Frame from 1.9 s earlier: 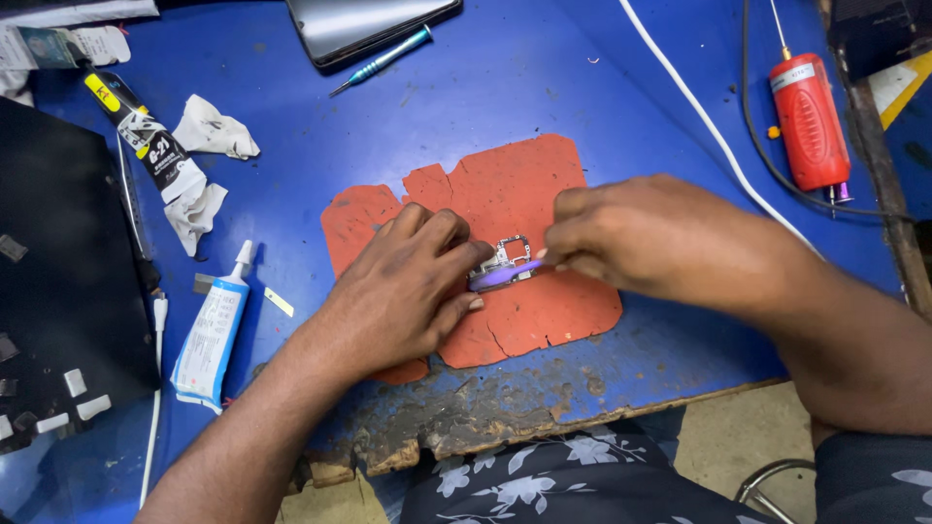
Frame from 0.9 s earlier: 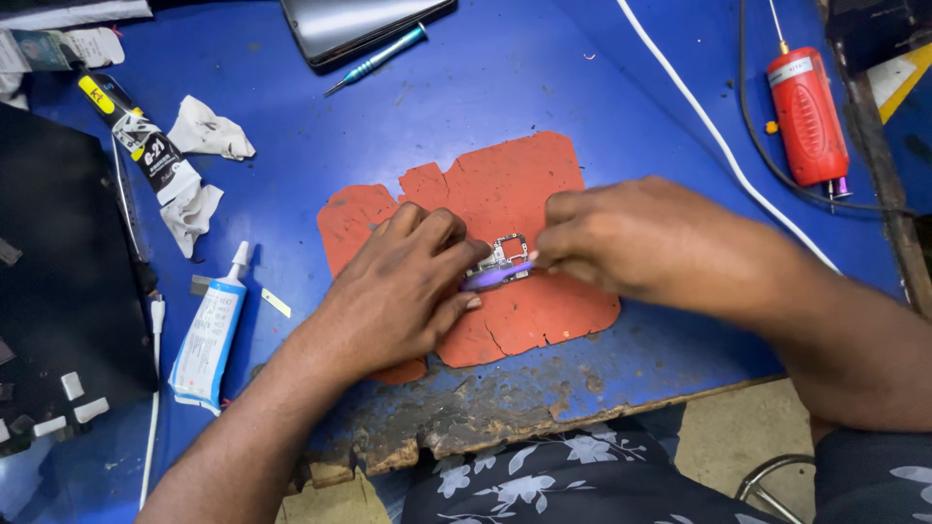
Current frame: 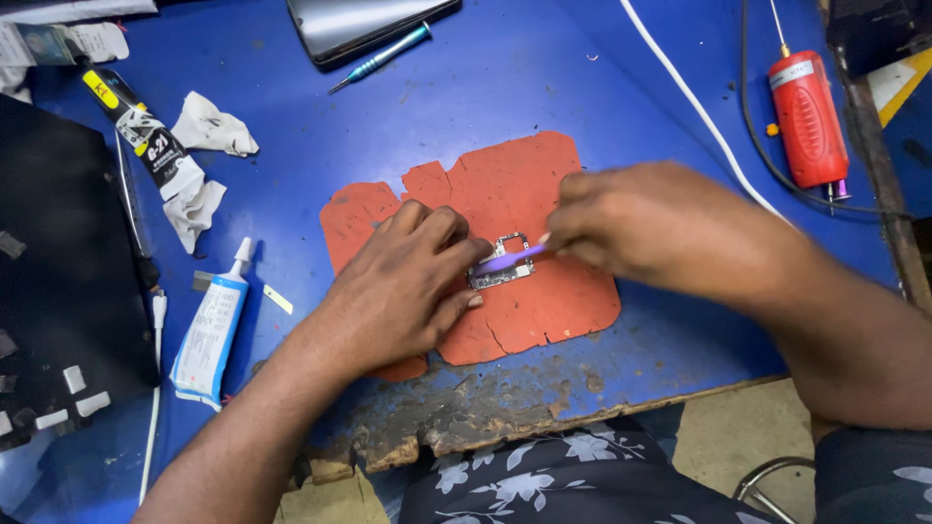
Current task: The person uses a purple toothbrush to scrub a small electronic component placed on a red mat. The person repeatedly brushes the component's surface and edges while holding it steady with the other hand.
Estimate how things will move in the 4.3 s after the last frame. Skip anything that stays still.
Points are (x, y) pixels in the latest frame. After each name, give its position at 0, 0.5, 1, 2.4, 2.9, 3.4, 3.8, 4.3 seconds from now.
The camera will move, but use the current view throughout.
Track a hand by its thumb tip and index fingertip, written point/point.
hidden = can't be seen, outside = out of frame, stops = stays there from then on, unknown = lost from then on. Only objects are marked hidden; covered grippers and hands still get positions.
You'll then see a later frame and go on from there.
purple toothbrush: (514, 258) (506, 272) (520, 255) (499, 267) (522, 257) (493, 274) (501, 271) (511, 265)

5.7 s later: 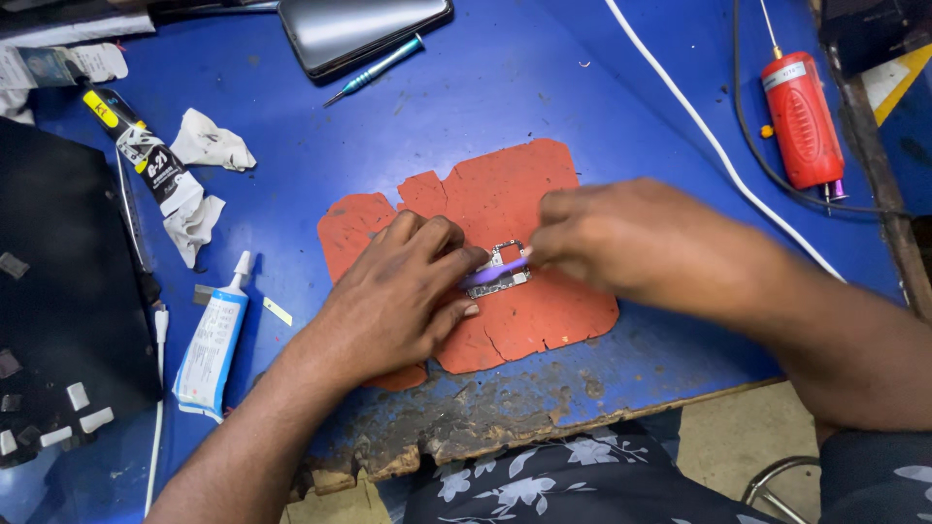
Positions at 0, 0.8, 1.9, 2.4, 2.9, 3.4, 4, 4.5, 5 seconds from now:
right hand: (563, 268)/(530, 256) (574, 276)/(547, 258) (561, 263)/(542, 251) (562, 279)/(536, 264) (567, 266)/(545, 255) (574, 274)/(549, 262) (556, 277)/(531, 259) stops

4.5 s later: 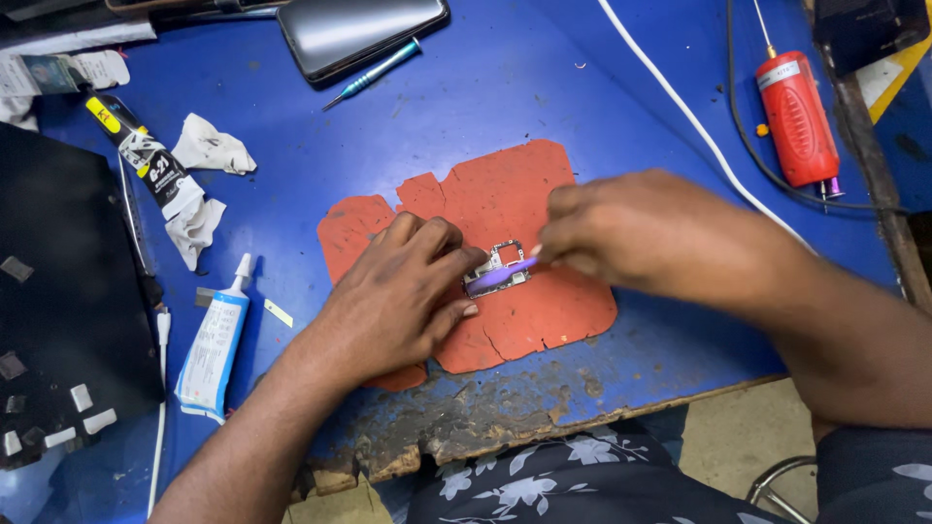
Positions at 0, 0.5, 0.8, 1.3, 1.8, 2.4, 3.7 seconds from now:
right hand: (561, 274)/(526, 262) (553, 274)/(529, 259) (564, 266)/(542, 255) (558, 275)/(534, 259) (561, 270)/(538, 255) (555, 270)/(534, 254) (574, 256)/(545, 240)

